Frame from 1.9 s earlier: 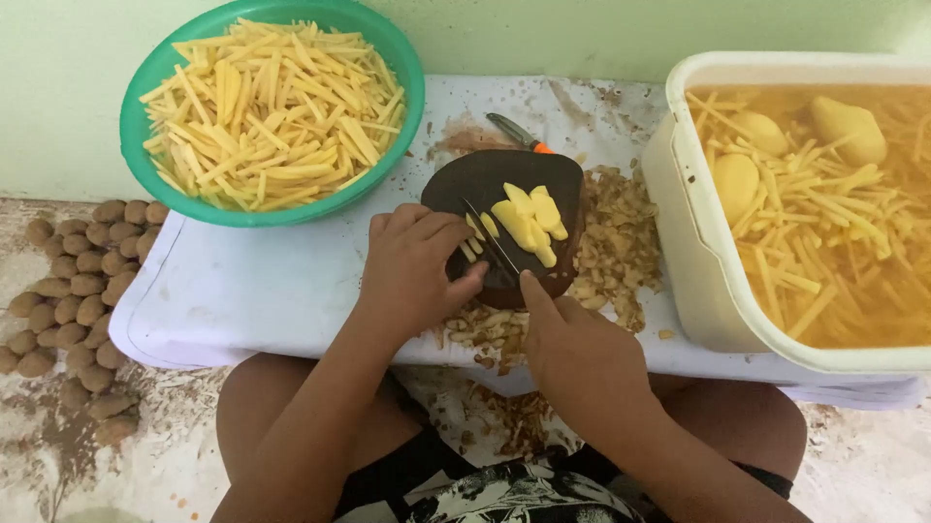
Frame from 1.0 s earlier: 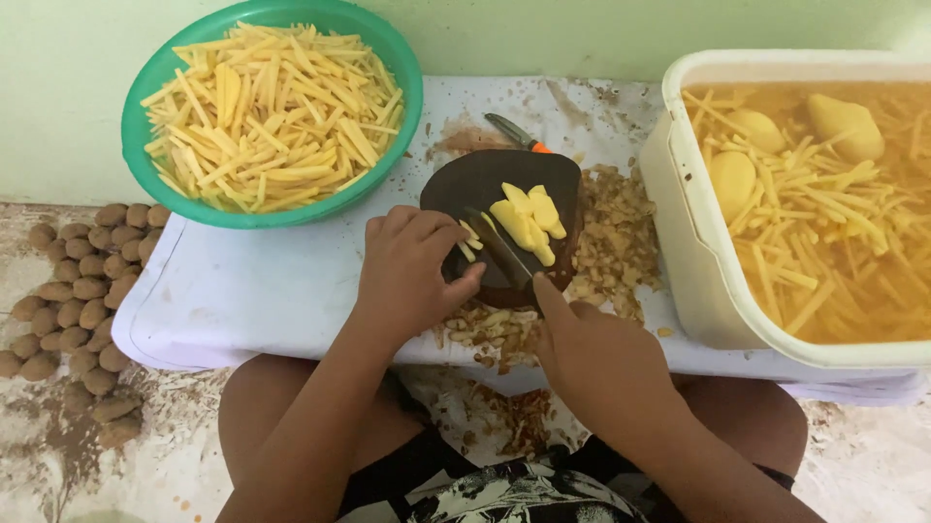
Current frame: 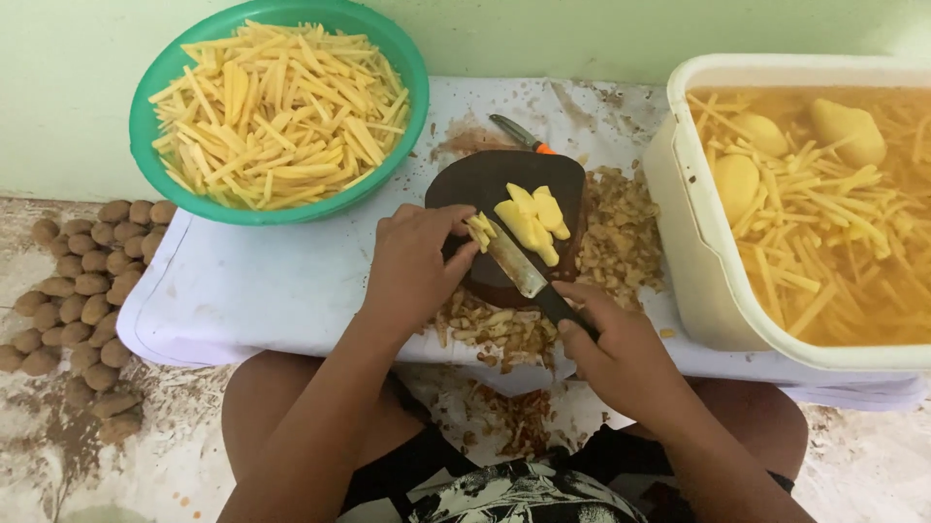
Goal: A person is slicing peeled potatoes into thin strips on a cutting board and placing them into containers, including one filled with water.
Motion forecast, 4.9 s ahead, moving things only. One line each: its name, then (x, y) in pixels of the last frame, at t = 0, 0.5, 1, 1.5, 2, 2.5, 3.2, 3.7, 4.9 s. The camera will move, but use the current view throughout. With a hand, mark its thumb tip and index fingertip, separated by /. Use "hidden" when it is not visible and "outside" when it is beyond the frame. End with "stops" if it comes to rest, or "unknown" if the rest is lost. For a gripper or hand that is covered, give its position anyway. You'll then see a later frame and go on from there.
large black-handled knife: (529, 280) (532, 287) (533, 292) (719, 287) outside outside outside outside outside
small bunch of potato strips: (480, 230) (478, 241) (476, 232) (670, 149) hidden hidden hidden hidden hidden
small potato slice: (521, 198) (521, 198) (521, 198) (521, 198) (521, 198) (521, 198) (521, 198) hidden (484, 259)
left hand: (475, 244)/(471, 215) (461, 255)/(479, 229) (467, 249)/(476, 234) (665, 155)/(682, 171) (753, 147)/(875, 138) (489, 273)/(499, 285) (550, 284)/(556, 268) (658, 176)/(690, 180) (481, 276)/(481, 275)
right hand: (570, 319)/(554, 285) (573, 322)/(556, 290) (579, 325)/(556, 296) (768, 365)/(749, 309) outside outside/(917, 342) outside outside outside/(910, 292)

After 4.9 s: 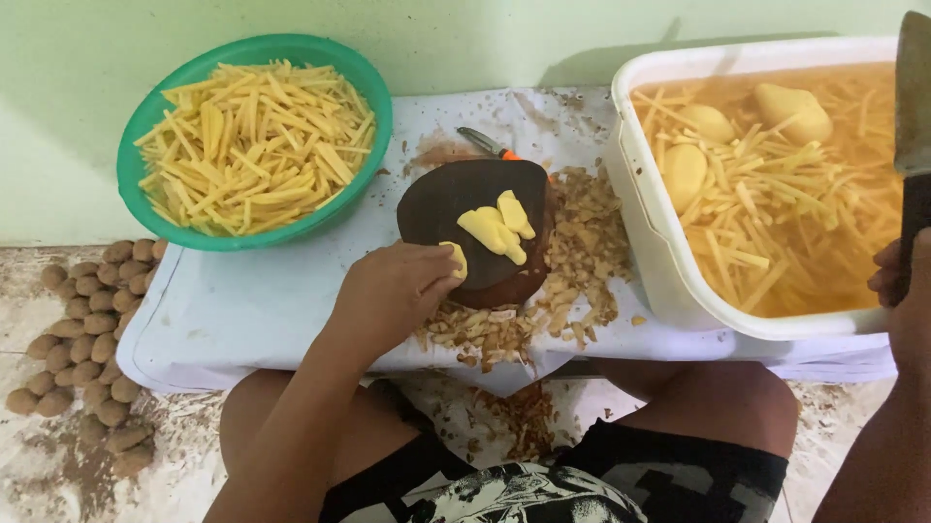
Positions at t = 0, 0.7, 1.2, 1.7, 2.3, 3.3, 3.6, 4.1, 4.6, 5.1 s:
large black-handled knife: (916, 160) (916, 162) (704, 261) (504, 275) (485, 270) (488, 267) (480, 269) (484, 271) (478, 265) (475, 267)
left hand: (452, 276)/(453, 276) (361, 254)/(360, 268) (457, 287)/(457, 246) (460, 269)/(447, 241) (458, 268)/(444, 214) (456, 269)/(449, 225) (459, 268)/(442, 219) (461, 271)/(440, 221) (453, 269)/(443, 246) (454, 270)/(444, 246)
right hand: (921, 238)/(881, 258) (924, 237)/(878, 267) (735, 356)/(747, 297) (532, 334)/(527, 281) (516, 345)/(504, 285) (516, 338)/(508, 285) (515, 346)/(500, 290) (512, 344)/(507, 289) (511, 349)/(500, 287) (512, 350)/(495, 294)

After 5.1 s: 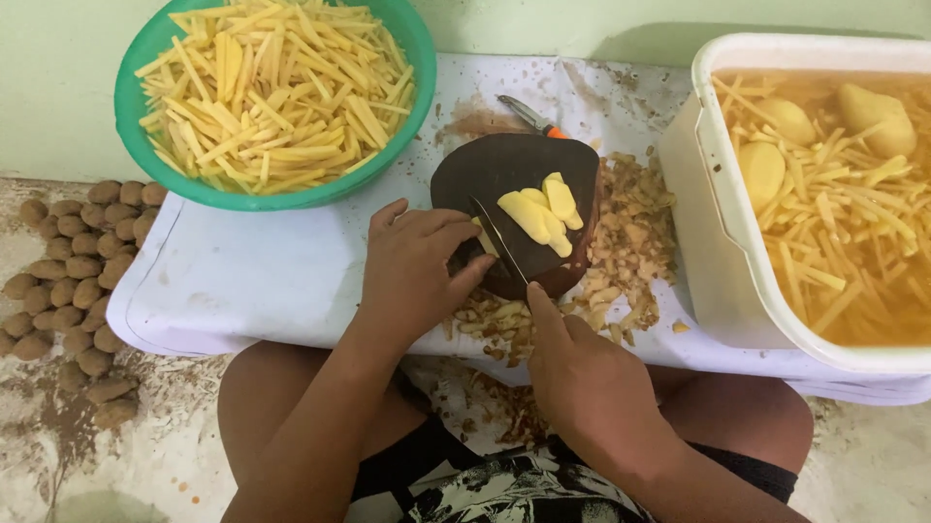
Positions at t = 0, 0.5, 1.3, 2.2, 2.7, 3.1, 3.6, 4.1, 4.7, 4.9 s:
large black-handled knife: (512, 259) (512, 264) (507, 264) (529, 283) (550, 282) (549, 280) (708, 283) (901, 226) outside outside
handful of wet potato strips: hidden hidden hidden hidden hidden hidden hidden hidden outside (925, 271)
left hand: (489, 260)/(479, 232) (488, 259)/(476, 207) (485, 260)/(476, 208) (484, 257)/(474, 212) (480, 253)/(515, 243) (460, 239)/(491, 236) (449, 242)/(465, 257) (690, 196)/(694, 211) (829, 272)/(909, 246) (834, 269)/(921, 267)
right hand: (544, 353)/(533, 291) (544, 353)/(533, 291) (534, 360)/(523, 294) (571, 368)/(553, 305) (614, 348)/(563, 300) (603, 349)/(586, 296) (748, 366)/(750, 301) outside outside outside

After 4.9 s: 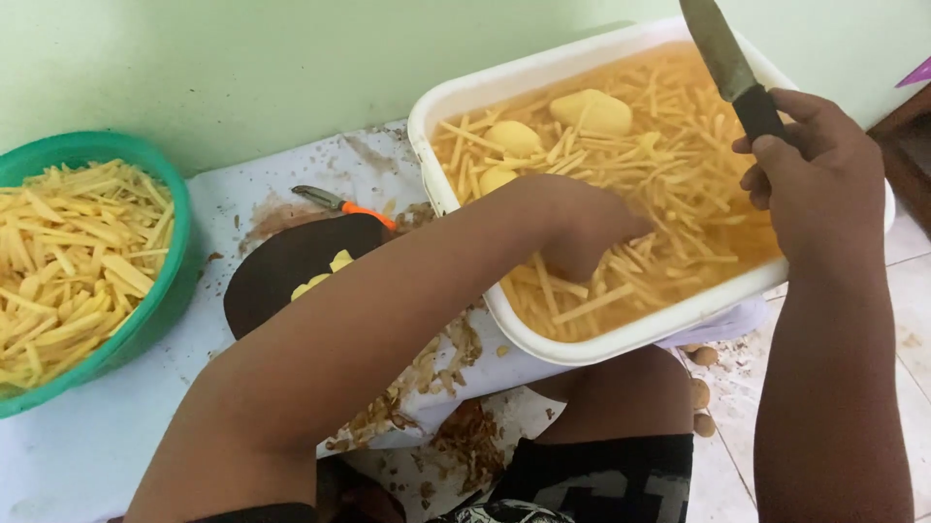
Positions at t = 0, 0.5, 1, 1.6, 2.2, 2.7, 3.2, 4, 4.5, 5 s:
large black-handled knife: (742, 87) (738, 91) (733, 95) (731, 96) (732, 96) (731, 97) (732, 99) (748, 96) (709, 124) (623, 185)
broad potato slice: (321, 297) (321, 297) (321, 297) (321, 297) (321, 297) (321, 297) (321, 297) (321, 297) (312, 306) (307, 323)
handful of wet potato strips: (646, 237) (648, 206) (635, 191) (636, 180) (663, 229) (629, 201) (605, 190) hidden hidden hidden
left hand: (574, 262)/(653, 230) (623, 223)/(638, 186) (600, 191)/(630, 164) (606, 188)/(620, 167) (615, 193)/(620, 207) (608, 186)/(608, 192) (588, 197)/(575, 185) (294, 269)/(317, 262) (308, 317)/(302, 303) (257, 348)/(282, 342)
right hand: (769, 149)/(758, 103) (768, 151)/(752, 104) (765, 153)/(750, 108) (763, 151)/(752, 110) (764, 152)/(752, 110) (763, 152)/(749, 111) (766, 154)/(749, 112) (772, 159)/(765, 160) unknown

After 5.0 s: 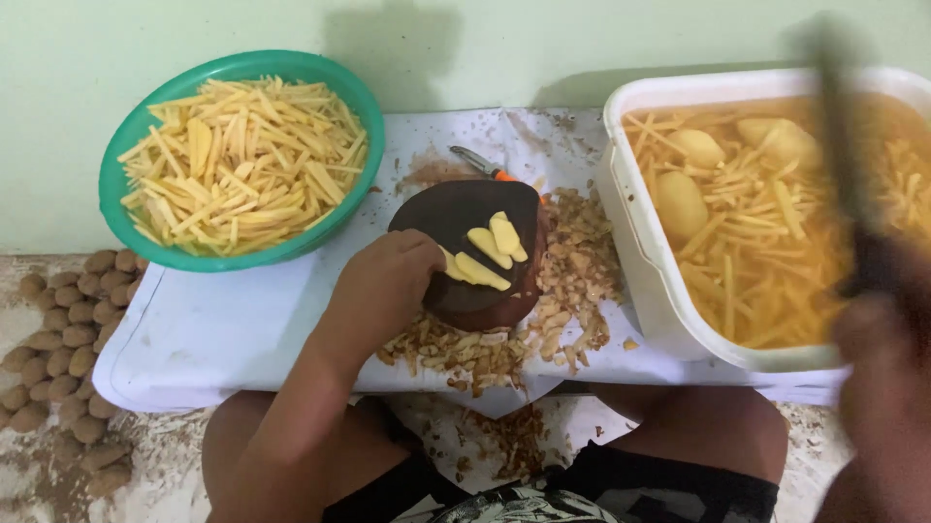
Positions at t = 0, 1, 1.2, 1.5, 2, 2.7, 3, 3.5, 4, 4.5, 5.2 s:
large black-handled knife: (858, 203) (501, 301) (494, 293) (483, 288) (478, 285) (475, 280) (479, 283) (473, 287) (473, 288) (467, 273) (467, 287)
left hand: (415, 272)/(437, 273) (446, 281)/(446, 266) (460, 282)/(446, 268) (459, 283)/(444, 268) (458, 285)/(442, 242) (458, 285)/(437, 273) (462, 285)/(438, 273) (456, 283)/(436, 241) (441, 283)/(438, 246) (442, 276)/(436, 276) (440, 278)/(427, 259)
right hand: (864, 306)/(869, 239) (537, 361)/(530, 312) (529, 358)/(515, 305) (522, 359)/(505, 305) (538, 356)/(501, 307) (520, 357)/(497, 302) (521, 363)/(506, 305) (526, 352)/(496, 306) (531, 373)/(496, 309) (521, 353)/(495, 295) (505, 358)/(494, 304)

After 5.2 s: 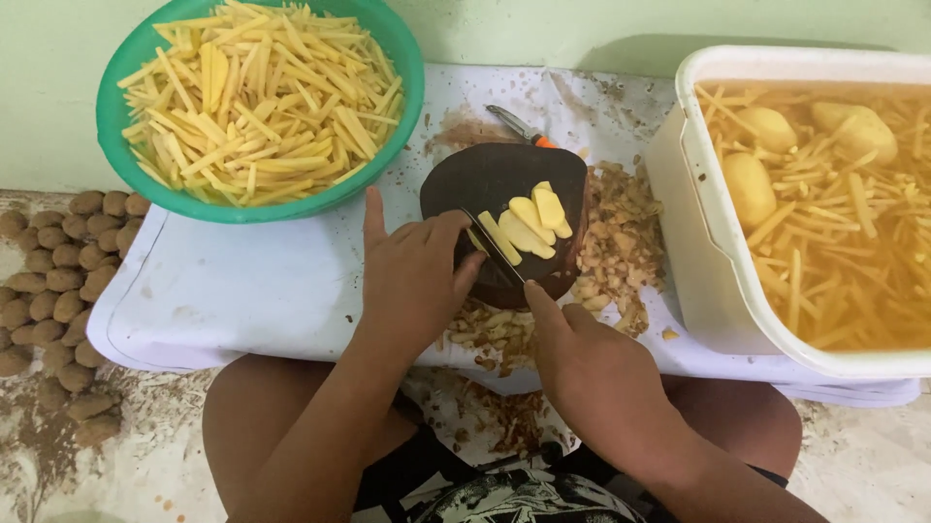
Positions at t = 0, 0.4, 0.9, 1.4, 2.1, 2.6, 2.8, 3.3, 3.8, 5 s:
large black-handled knife: (505, 263) (506, 262) (505, 262) (523, 293) (557, 287) (559, 294) (548, 286) (555, 297) (545, 294) (544, 299)
left hand: (477, 251)/(465, 230) (478, 252)/(473, 214) (478, 253)/(478, 215) (477, 253)/(469, 247) (483, 252)/(477, 247) (486, 255)/(478, 250) (483, 255)/(478, 251) (489, 254)/(479, 253) (486, 258)/(475, 252) (498, 258)/(496, 248)
right hand: (540, 342)/(533, 283) (544, 344)/(534, 284) (552, 343)/(528, 285) (566, 381)/(556, 319) (596, 354)/(588, 298) (592, 364)/(590, 307) (571, 350)/(569, 295) (592, 356)/(582, 308) (570, 351)/(569, 300) (572, 358)/(565, 311)

